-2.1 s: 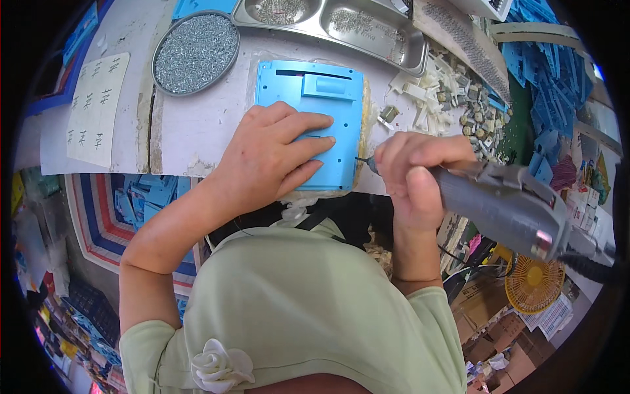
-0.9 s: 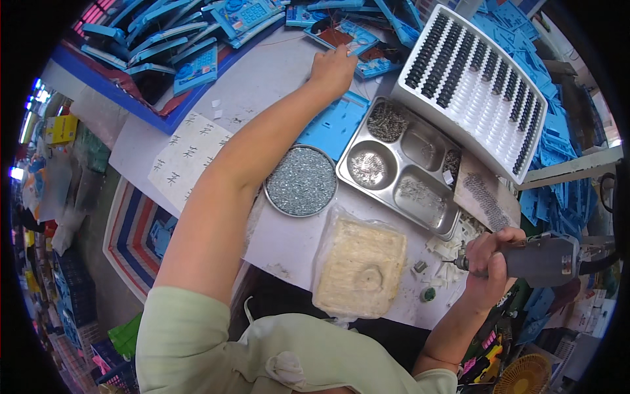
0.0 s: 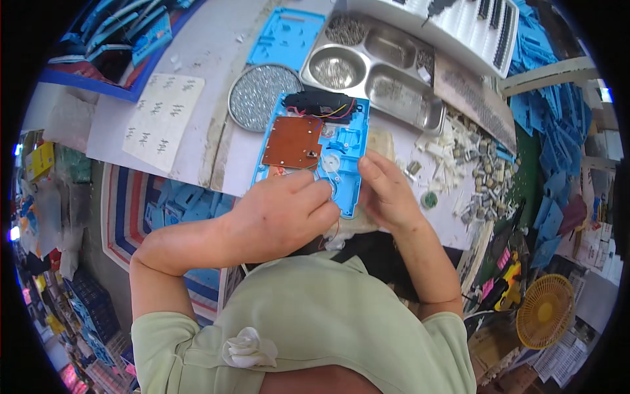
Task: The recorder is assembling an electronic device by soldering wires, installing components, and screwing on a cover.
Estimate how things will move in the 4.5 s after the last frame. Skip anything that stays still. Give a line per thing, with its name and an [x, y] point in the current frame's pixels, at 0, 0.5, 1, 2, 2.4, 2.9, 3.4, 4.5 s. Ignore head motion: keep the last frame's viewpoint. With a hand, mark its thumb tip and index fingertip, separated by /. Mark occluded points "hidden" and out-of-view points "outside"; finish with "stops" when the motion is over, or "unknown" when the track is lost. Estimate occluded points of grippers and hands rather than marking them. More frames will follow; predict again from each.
open blue casing with circuit board and wires: [313, 150] [348, 171] stops
left hand: [312, 222]/[320, 213] [355, 228]/[361, 217] [344, 262]/[351, 254] [309, 233]/[310, 222] [305, 232]/[305, 223] [295, 227]/[301, 217] stops
right hand: [362, 154]/[333, 149] [394, 235]/[399, 238] [363, 231]/[360, 211] [320, 234]/[328, 226] [500, 45]/[505, 39] [544, 44]/[549, 43] [365, 208]/[362, 199] [354, 217]/[358, 202]

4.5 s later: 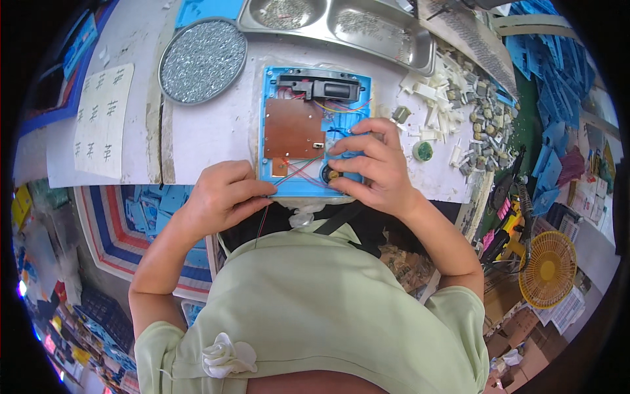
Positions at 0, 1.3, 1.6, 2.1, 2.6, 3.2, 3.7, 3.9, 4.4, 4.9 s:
white plastic plunger piece: hidden [415, 179] [378, 191] [402, 210] [402, 215] [355, 155] [355, 156] [359, 156] [350, 152] [352, 150]
small metal spring: hidden [360, 164] [337, 186] [385, 202] [374, 212] hidden hidden hidden hidden hidden
left hand: [263, 203]/[270, 190] [348, 165]/[350, 150] [318, 177]/[316, 174] [347, 161]/[350, 149] [339, 161]/[340, 153] [324, 134]/[324, 127] [326, 136]/[325, 131] stops
right hand: [334, 182]/[335, 166] [403, 188]/[417, 163] [370, 203]/[384, 176] [388, 232]/[391, 194] [398, 231]/[401, 203] [373, 167]/[374, 151] [370, 169]/[372, 154] [372, 169]/[376, 154] [370, 164]/[366, 151] [367, 160]/[362, 143]

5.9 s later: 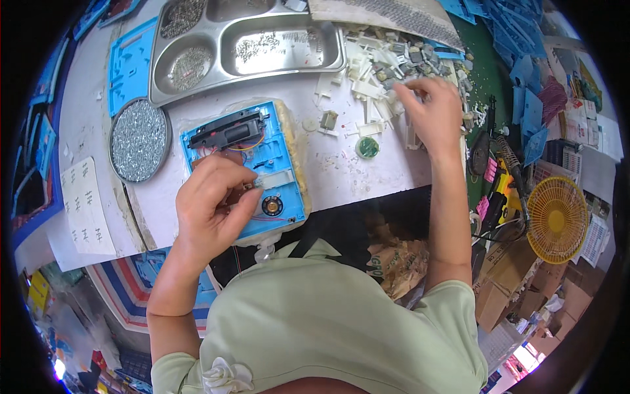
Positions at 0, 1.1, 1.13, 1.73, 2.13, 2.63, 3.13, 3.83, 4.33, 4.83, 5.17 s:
small silver motor: hidden [432, 117] [436, 114] [421, 136] [378, 144] [365, 151] [310, 183] [297, 204] [289, 192] [311, 150] [294, 149]
small white adhesive pad: hidden [301, 1] [301, 1] [336, 6] [365, 13] [317, 201] [308, 198] [300, 199] [307, 173] [313, 149] [297, 148]
left hand: [255, 187]/[251, 178] [422, 89]/[394, 89] [422, 78]/[391, 79] [358, 3]/[348, 4] [404, 21]/[391, 15] [305, 208]/[308, 196] [298, 208]/[290, 181] [278, 204]/[273, 198] [279, 205]/[272, 198] [253, 163]/[264, 144] [220, 185]/[221, 171]
right hand: [398, 94]/[406, 90] [437, 126]/[436, 120] [442, 126]/[441, 121] [410, 153]/[418, 118] [384, 158]/[376, 131] [360, 172]/[358, 130] [310, 205]/[298, 166] [306, 212]/[296, 202] [307, 196]/[298, 183] [320, 162]/[315, 139] [304, 162]/[296, 141]

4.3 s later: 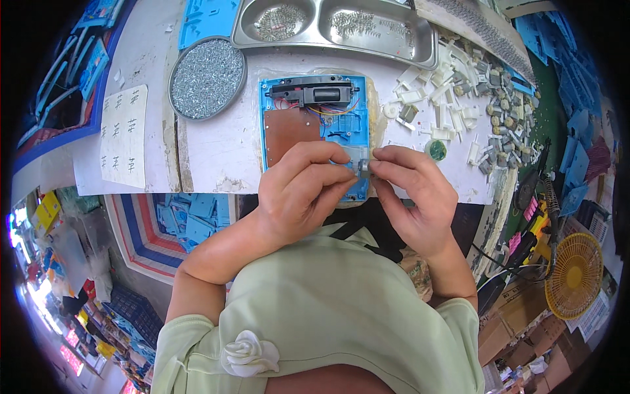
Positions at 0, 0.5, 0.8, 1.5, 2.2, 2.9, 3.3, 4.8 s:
small silver motor: [362, 168] [390, 136] [374, 130] [357, 124] hidden hidden hidden hidden
small white adhesive pad: [380, 157] [390, 136] [375, 130] [357, 124] hidden hidden hidden hidden
left hand: [346, 179]/[346, 169] [329, 131]/[348, 115] [287, 143]/[297, 128] [297, 171]/[313, 155] [298, 169]/[310, 150] [259, 124]/[257, 117] [293, 118]/[292, 112] [334, 127]/[333, 120]
right hand: [376, 178]/[377, 162] [394, 150]/[396, 127] [379, 146]/[378, 123] [371, 135]/[364, 111] [327, 141]/[314, 127] [328, 111]/[326, 103] [326, 147]/[322, 136] [358, 132]/[365, 123]

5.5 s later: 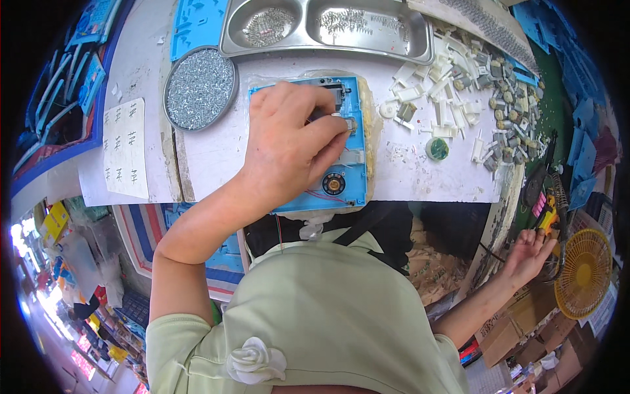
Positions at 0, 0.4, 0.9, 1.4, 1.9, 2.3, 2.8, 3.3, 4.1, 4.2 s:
black soldering iron: hidden hidden [423, 208] [412, 202] [416, 203] [421, 202] [426, 201] [423, 193] [416, 189] [415, 190]
right hand: [553, 238]/[549, 229] [556, 277]/[558, 268] [404, 205]/[417, 187] [390, 194]/[401, 180] [396, 196]/[409, 181] [400, 193]/[414, 177] [404, 191]/[420, 176] [400, 185]/[415, 169] [392, 180]/[403, 164] [390, 180]/[403, 163]

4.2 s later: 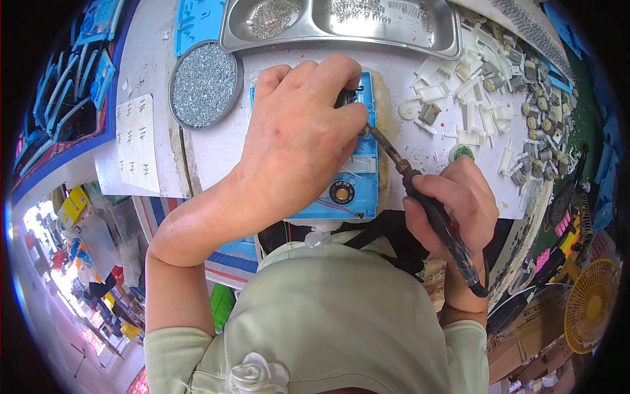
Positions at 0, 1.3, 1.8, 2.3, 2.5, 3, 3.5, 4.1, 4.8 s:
black soldering iron: [431, 207] [435, 206] [441, 205] [452, 202] [453, 201] [369, 116] [358, 116] [417, 145] [389, 193]
left hand: [338, 135]/[351, 123] [340, 134]/[353, 122] [339, 132]/[351, 120] [323, 152]/[351, 136] [318, 153]/[330, 139] [310, 130]/[310, 121] [318, 133]/[315, 128] [315, 125]/[305, 122] [314, 120]/[302, 120]
right hand: [405, 192]/[418, 177] [410, 190]/[421, 179] [420, 189]/[433, 178] [429, 188]/[445, 172] [428, 187]/[449, 170] [342, 127]/[342, 68] [331, 126]/[325, 75] [386, 145]/[400, 102] [375, 185]/[368, 169]

